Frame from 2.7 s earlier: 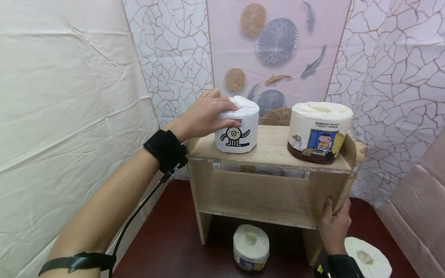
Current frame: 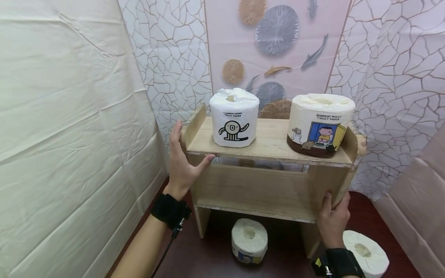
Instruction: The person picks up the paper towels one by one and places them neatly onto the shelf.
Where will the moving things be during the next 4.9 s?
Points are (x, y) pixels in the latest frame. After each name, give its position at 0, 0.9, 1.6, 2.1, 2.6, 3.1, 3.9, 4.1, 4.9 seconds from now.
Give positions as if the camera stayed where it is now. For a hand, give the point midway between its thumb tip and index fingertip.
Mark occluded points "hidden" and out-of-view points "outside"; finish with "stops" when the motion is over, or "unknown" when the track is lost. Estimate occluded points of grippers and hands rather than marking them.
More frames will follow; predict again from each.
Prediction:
left hand: (201, 138) (196, 159) (203, 172) (198, 173) stops
right hand: (338, 187) (338, 186) (337, 187) (339, 187) (338, 187) (343, 195) (342, 222) (347, 234) (358, 260)

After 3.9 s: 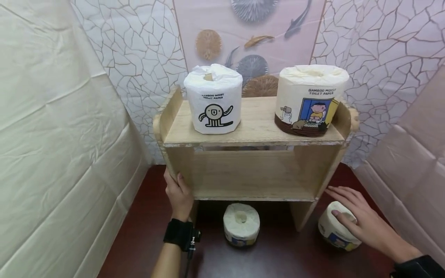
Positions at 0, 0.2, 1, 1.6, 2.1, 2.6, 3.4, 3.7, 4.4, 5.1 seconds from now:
cream toilet paper roll with colorful cartoon wrapper: (339, 226) (339, 226) (339, 226) (341, 227) (343, 229) (346, 228) (348, 232) (347, 235) (344, 240) (341, 240)
right hand: (331, 199) (335, 210) (344, 231) (352, 234) (352, 235) (356, 235) (358, 240) (357, 243) (351, 254) (347, 254)

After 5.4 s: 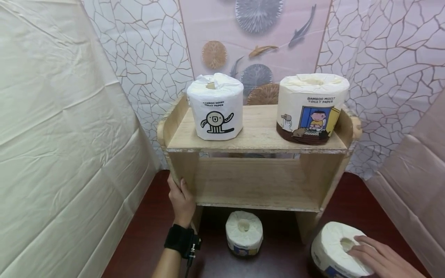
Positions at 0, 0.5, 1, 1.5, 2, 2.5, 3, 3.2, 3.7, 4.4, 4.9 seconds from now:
cream toilet paper roll with colorful cartoon wrapper: (340, 251) (333, 251) (325, 250) (316, 245) (312, 241) (308, 235) (306, 225) (305, 223) (304, 211) (299, 195) (295, 186)
right hand: (352, 268) (344, 270) (336, 269) (326, 263) (321, 260) (321, 247) (321, 235) (321, 232) (320, 219) (313, 203) (307, 192)

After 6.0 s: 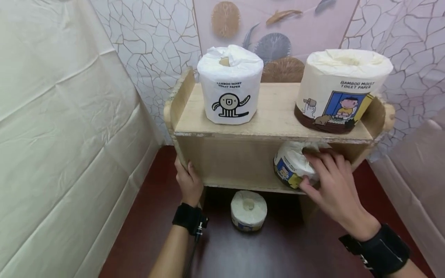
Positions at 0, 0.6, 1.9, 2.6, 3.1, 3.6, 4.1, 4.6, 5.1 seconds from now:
right hand: (310, 166) (305, 162) (306, 159) (312, 158) (310, 159) (310, 163) (302, 166) (297, 165) (297, 165)

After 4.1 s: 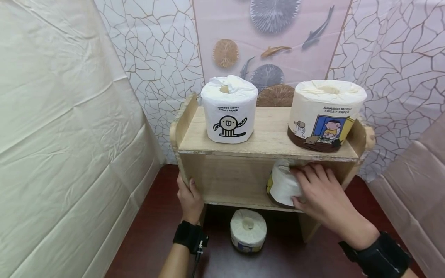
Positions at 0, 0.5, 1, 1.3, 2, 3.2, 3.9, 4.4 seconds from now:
right hand: (297, 181) (293, 180) (293, 180) (293, 180) (289, 178) (310, 178) (307, 181) (306, 180)

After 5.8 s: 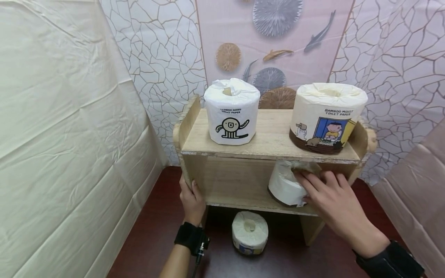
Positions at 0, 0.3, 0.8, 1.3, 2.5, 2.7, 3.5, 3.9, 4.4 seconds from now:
right hand: (302, 183) (302, 182) (300, 181) (297, 180) (312, 181) stops

